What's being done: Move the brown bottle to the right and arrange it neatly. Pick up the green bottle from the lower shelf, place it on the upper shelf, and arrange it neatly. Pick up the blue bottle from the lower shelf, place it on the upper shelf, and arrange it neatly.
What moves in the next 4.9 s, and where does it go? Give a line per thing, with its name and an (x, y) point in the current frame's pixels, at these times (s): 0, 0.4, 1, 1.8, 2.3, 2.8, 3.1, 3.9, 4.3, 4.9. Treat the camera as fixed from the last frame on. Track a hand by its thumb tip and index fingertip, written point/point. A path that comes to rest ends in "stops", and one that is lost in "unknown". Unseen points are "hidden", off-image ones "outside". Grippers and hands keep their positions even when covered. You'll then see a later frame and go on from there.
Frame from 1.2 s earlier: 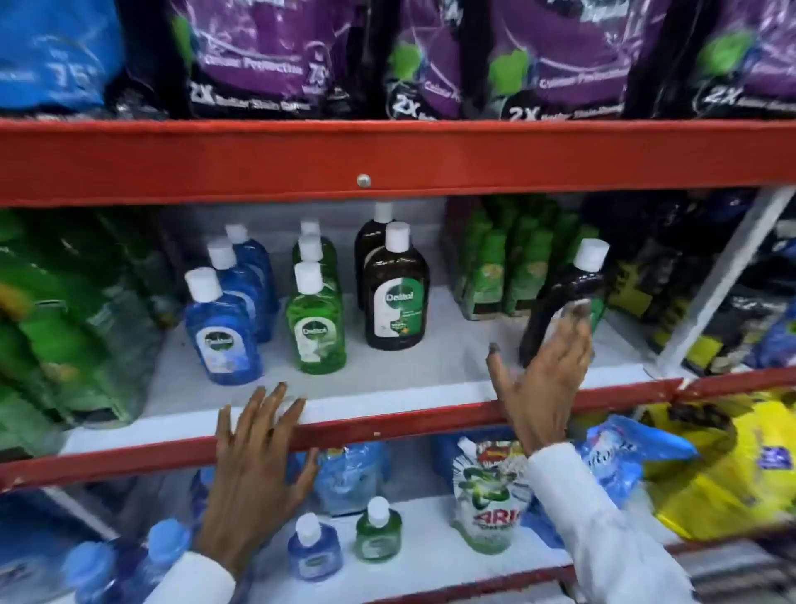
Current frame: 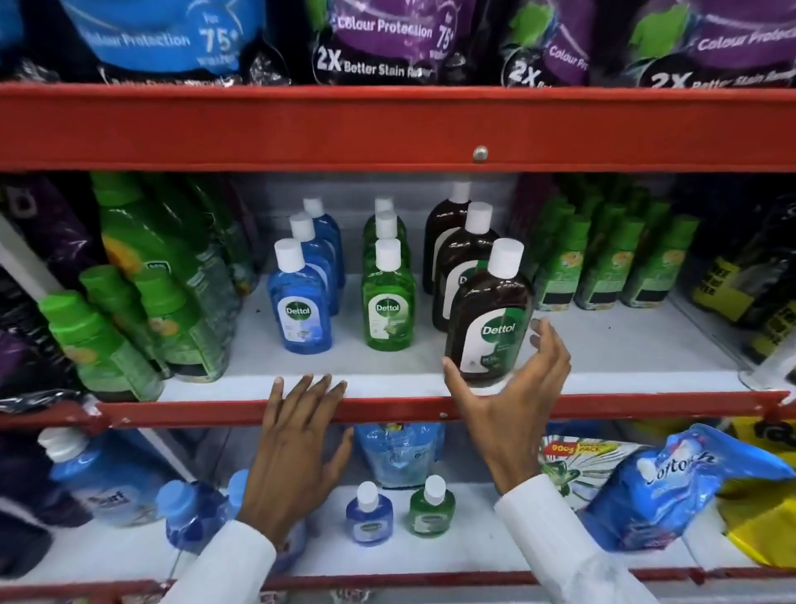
green Dettol bottle: (430, 511) (429, 510) (395, 359) (386, 331) stops
blue Dettol bottle: (368, 517) (368, 517) (368, 517) (368, 517) (365, 519) (293, 387) (275, 335) (286, 334) stops
left hand: (347, 433)/(339, 392) (330, 432)/(326, 390) (301, 429)/(303, 397) (291, 431)/(292, 395) (273, 437)/(280, 393) (245, 440)/(255, 399) (244, 444)/(257, 396) (270, 360)/(274, 337) (274, 361)/(280, 336) (249, 366)/(232, 329)
right hand: (453, 356)/(539, 323) (429, 522)/(423, 472) (400, 359)/(418, 298) (405, 349)/(415, 304) (363, 529)/(357, 497) (290, 388)/(299, 329) (266, 325)/(278, 292) (298, 357)/(326, 323) (307, 352)/(321, 330) (334, 366)/(346, 331)

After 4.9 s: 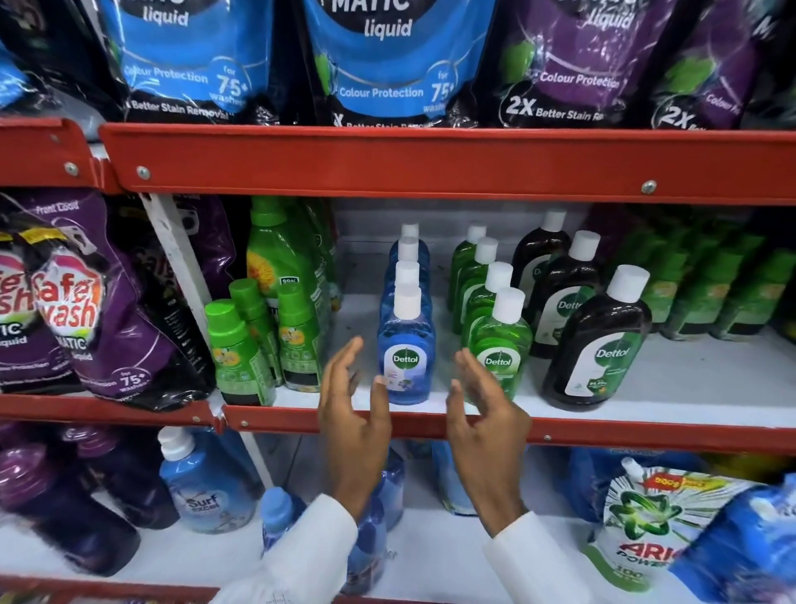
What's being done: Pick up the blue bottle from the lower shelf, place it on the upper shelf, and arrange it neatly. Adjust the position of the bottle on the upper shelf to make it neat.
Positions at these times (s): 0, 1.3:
left hand: (378, 376)/(362, 342) (517, 392)/(508, 357)
right hand: (455, 382)/(466, 348) (614, 399)/(592, 373)

